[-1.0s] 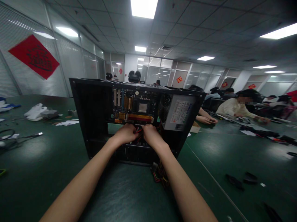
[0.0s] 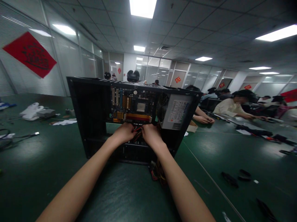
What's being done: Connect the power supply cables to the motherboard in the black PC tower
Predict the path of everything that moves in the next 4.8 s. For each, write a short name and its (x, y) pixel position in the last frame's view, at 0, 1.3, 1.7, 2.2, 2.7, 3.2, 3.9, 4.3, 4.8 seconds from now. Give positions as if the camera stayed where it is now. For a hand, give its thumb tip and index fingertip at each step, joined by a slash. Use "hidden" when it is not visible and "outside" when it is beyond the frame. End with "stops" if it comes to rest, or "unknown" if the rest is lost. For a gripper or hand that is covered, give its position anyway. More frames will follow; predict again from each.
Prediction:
left hand: (136, 133)/(133, 136) (136, 134)/(132, 135) (136, 133)/(132, 133) (138, 133)/(133, 136) (138, 131)/(132, 133) (137, 131)/(133, 132) (134, 125)/(132, 127) stops

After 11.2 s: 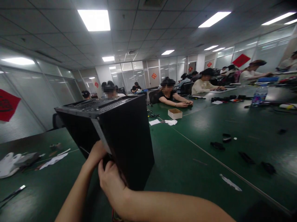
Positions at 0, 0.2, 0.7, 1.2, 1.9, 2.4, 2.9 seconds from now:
black PC tower: (110, 139) (111, 136) (113, 133) (122, 134) (120, 132) (124, 133) (125, 133)
left hand: (115, 142)/(114, 146) (119, 139)/(121, 143) (124, 158)/(124, 145) (140, 157)/(133, 158) (137, 152)/(129, 154) (137, 154)/(129, 154) (136, 155)/(130, 154)
right hand: (107, 173)/(103, 162) (118, 165)/(113, 156) (134, 156)/(128, 150) (150, 148)/(151, 145) (147, 149)/(148, 147) stops

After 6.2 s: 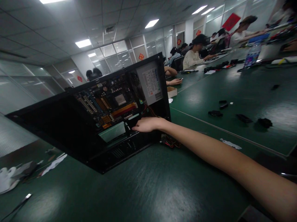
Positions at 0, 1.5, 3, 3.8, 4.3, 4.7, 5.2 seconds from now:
multicolored power cable bundle: (151, 113) (149, 111) (127, 128) (125, 129) (125, 126) (125, 126) (127, 126)
right hand: (131, 129)/(138, 131) (136, 123)/(138, 125) (127, 115)/(127, 122) (128, 130)/(127, 132) (128, 127)/(128, 128) (126, 125)/(130, 130) (126, 124)/(132, 129)

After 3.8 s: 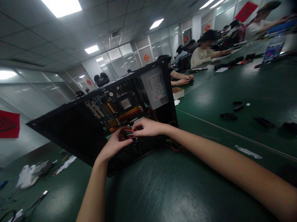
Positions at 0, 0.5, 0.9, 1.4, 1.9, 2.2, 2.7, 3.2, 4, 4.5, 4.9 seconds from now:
multicolored power cable bundle: (130, 133) (131, 129) (131, 129) (134, 130) (133, 130) (133, 130) (134, 130) stops
left hand: (133, 139)/(131, 129) (134, 136)/(128, 123) (138, 136)/(132, 123) (137, 137)/(132, 124) (138, 137)/(132, 127) (139, 137)/(132, 127) (139, 137)/(133, 127) (139, 138)/(133, 127) (140, 138)/(134, 128) (140, 138)/(135, 127) (139, 138)/(136, 125)
right hand: (133, 135)/(132, 136) (134, 132)/(133, 133) (131, 130)/(136, 134) (131, 128)/(137, 134) (131, 130)/(138, 136) (133, 134)/(139, 136) (137, 136)/(140, 136) (138, 137)/(139, 138) (139, 137)/(138, 138) stops

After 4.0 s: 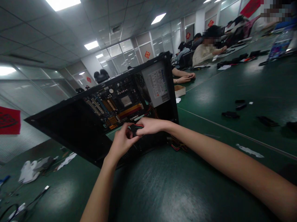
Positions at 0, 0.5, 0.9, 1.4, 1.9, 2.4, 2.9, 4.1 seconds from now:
left hand: (140, 136)/(135, 126) (140, 136)/(135, 125) (139, 136)/(136, 123) (136, 130)/(133, 128) (136, 129)/(134, 127) (136, 130)/(134, 128) (133, 128)/(132, 123) (132, 122)/(132, 119)
right hand: (139, 134)/(138, 136) (139, 134)/(135, 135) (138, 133)/(136, 134) (133, 128)/(137, 130) (135, 117)/(130, 119) (142, 122)/(135, 120) (145, 120)/(143, 119) (142, 122)/(144, 120)

